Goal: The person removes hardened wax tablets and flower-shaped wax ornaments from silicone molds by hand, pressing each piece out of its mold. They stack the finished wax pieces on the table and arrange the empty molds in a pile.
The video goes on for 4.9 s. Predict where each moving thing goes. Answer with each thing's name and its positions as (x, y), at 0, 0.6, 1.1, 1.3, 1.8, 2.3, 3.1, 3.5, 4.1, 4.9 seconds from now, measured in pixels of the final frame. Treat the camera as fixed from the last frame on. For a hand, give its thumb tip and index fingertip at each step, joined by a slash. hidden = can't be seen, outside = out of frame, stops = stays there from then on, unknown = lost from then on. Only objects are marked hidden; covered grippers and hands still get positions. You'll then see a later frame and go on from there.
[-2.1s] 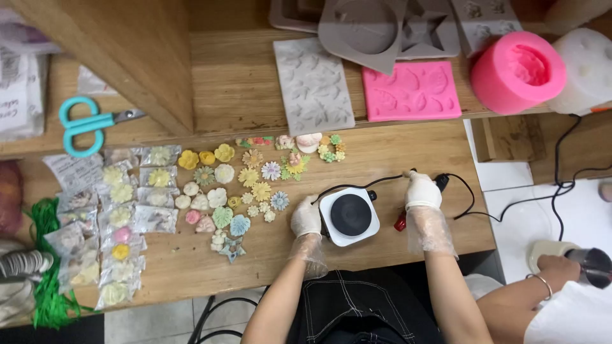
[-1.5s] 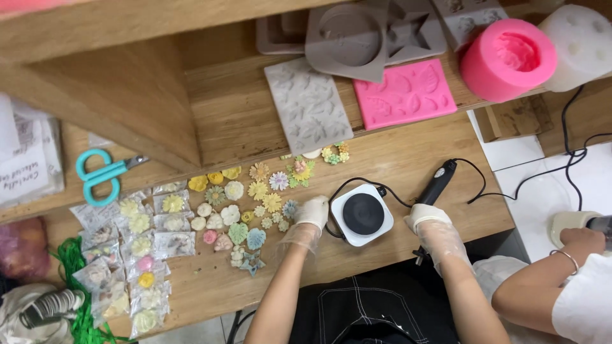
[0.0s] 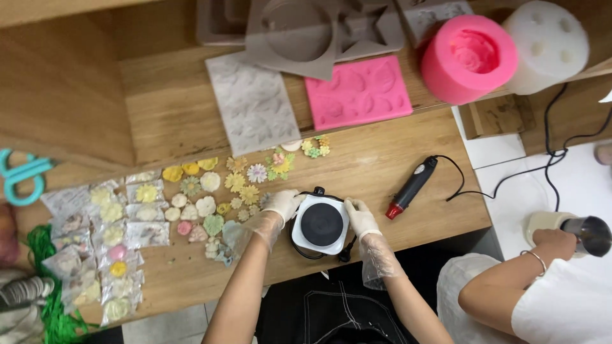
white electric hot plate with cord: (321, 225) (311, 244) (310, 244) (306, 244) (297, 233) (299, 226) (306, 220) (310, 226) (322, 238) (316, 243)
left hand: (307, 196)/(302, 200) (296, 211)/(306, 201) (297, 210)/(296, 203) (296, 209)/(294, 207) (290, 268)/(268, 216) (297, 257)/(262, 223) (284, 251)/(260, 247) (304, 268)/(307, 278) (299, 263)/(302, 272) (286, 258)/(287, 252)
right hand: (347, 201)/(350, 201) (342, 203)/(341, 184) (354, 199)/(356, 199) (355, 230)/(356, 230) (339, 226)/(342, 224) (336, 251)/(346, 227) (319, 253)/(316, 252) (321, 258)/(323, 255) (348, 224)/(354, 220) (321, 216)/(328, 211)

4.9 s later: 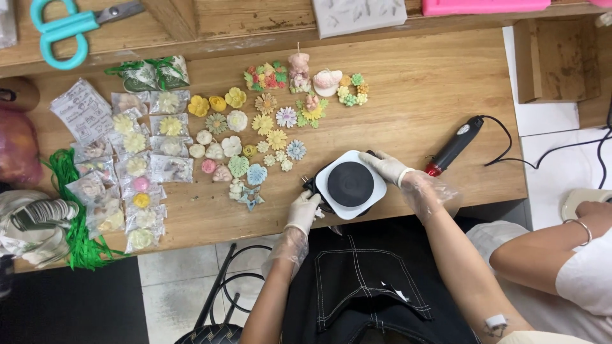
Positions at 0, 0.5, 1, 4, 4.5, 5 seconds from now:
white electric hot plate with cord: (350, 184) (347, 185) (365, 142) hidden (556, 18) (556, 18)
small crumpled white scrap: (318, 214) hidden hidden (330, 67) (318, 126) (298, 150)
left hand: (318, 196)/(318, 191) (316, 171)/(317, 175) (344, 107)/(340, 117) (336, 45)/(334, 63) (323, 94)/(329, 109) (291, 134)/(293, 126)
right hand: (361, 155)/(366, 154) (378, 167)/(361, 168) (399, 146)/(384, 140) (597, 40)/(588, 57) (472, 66)/(465, 72) (454, 39)/(458, 43)

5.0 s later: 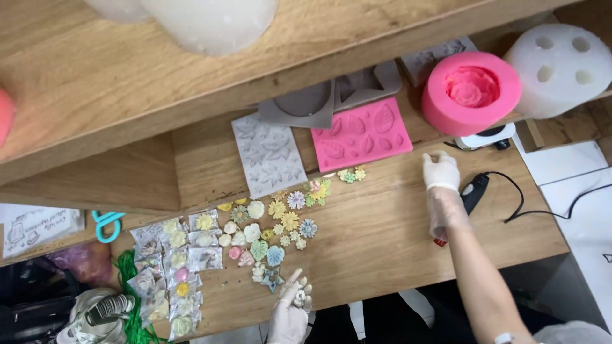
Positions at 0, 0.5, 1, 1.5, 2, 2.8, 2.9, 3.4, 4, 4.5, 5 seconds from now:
small crumpled white scrap: (301, 297) (316, 272) (422, 315) outside outside outside outside outside outside hidden hidden
left hand: (292, 286)/(296, 273) (325, 256)/(337, 256) (436, 307)/(446, 313) outside outside outside outside outside outside outside outside
right hand: (427, 156)/(435, 156) (403, 325)/(406, 320) outside/(461, 341) outside outside outside outside outside outside outside outside

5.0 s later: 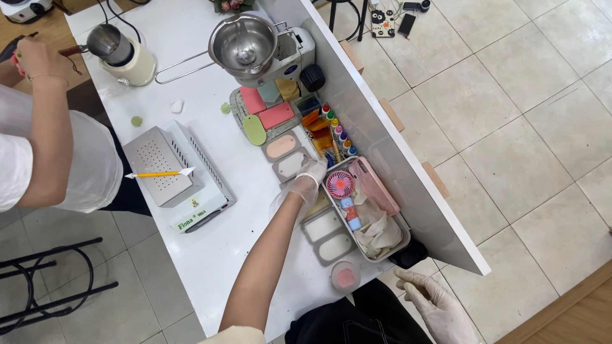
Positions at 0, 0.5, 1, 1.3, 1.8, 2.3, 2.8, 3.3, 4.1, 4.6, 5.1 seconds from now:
gray oval-cavity silicone mold: (335, 247) (335, 247) (335, 247) (335, 247) (335, 247) (335, 247) (335, 247) (335, 247) (314, 257) (367, 279) (377, 270)
white oval wax tablet: (335, 247) (335, 247) (335, 247) (335, 247) (335, 247) (335, 247) (335, 247) (335, 247) (314, 257) (368, 280) (377, 270)
left hand: (324, 157)/(316, 163) (324, 158)/(316, 173) (330, 173)/(311, 172) (456, 288)/(454, 252) outside/(487, 323) outside/(500, 305) (427, 337)/(422, 316) (312, 250)/(311, 250) (311, 263)/(308, 264) (361, 290)/(357, 280) (341, 247)/(360, 247)
right hand: (407, 283)/(399, 275) (416, 289)/(405, 275) (447, 291)/(423, 262) (560, 276)/(509, 229) (589, 275)/(528, 206) outside/(579, 296) outside/(598, 329) (331, 294)/(347, 256) (328, 293)/(346, 257) (414, 272)/(382, 257) (420, 252)/(393, 254)

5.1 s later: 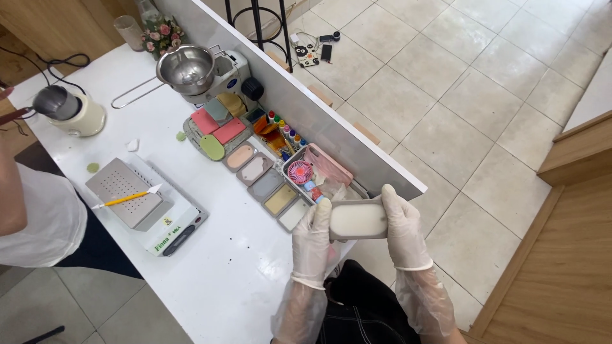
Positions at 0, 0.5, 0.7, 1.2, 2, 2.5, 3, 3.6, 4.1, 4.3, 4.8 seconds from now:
gray oval-cavity silicone mold: (359, 220) (368, 200) (380, 209) (355, 183) (352, 198) (337, 184) (334, 190) (329, 207) (325, 216) (326, 221) (332, 223)
white oval wax tablet: (359, 220) (368, 201) (379, 211) (354, 185) (350, 197) (334, 182) (334, 187) (329, 203) (328, 211) (329, 207) (343, 209)
left hand: (323, 203)/(339, 203) (329, 189)/(345, 187) (350, 199)/(353, 208) (338, 179)/(339, 183) (327, 179)/(341, 181) (307, 177)/(323, 179) (303, 189)/(321, 186) (293, 188)/(323, 195) (297, 192)/(322, 207) (298, 192)/(323, 205) (316, 215)/(322, 208)
right hand: (388, 190)/(370, 205) (389, 174)/(371, 189) (392, 181)/(380, 201) (364, 173)/(353, 178) (360, 177)/(346, 184) (365, 177)/(345, 192) (361, 184)/(343, 193) (347, 198)/(336, 196) (341, 219)/(332, 197) (341, 220)/(336, 198) (356, 211)/(345, 211)

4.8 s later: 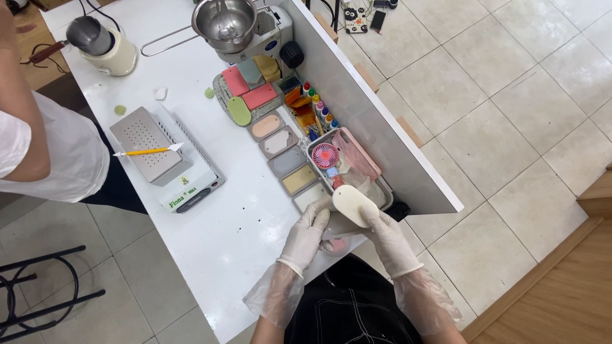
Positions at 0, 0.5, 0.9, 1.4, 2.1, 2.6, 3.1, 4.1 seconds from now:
gray oval-cavity silicone mold: (341, 224) (334, 235) (323, 228) (282, 233) stops
white oval wax tablet: (355, 205) (328, 209) (241, 218) hidden hidden (253, 202) stops
gray rectangular mold holding white wax tablet: (309, 198) (309, 198) (309, 198) (309, 198) (309, 198) (307, 200) (333, 232) (333, 266)
left hand: (326, 210)/(333, 201) (314, 202)/(319, 199) (228, 215)/(235, 217) (235, 220)/(238, 232) (268, 187)/(247, 189) (298, 197)/(291, 205) (319, 219)/(319, 232) (296, 240)/(320, 240)
right hand: (368, 210)/(356, 206) (358, 216)/(344, 212) (341, 234)/(333, 218) (309, 254)/(306, 245) (329, 247)/(325, 244) (336, 241)/(329, 240) (362, 216)/(357, 209) (365, 219)/(352, 224)

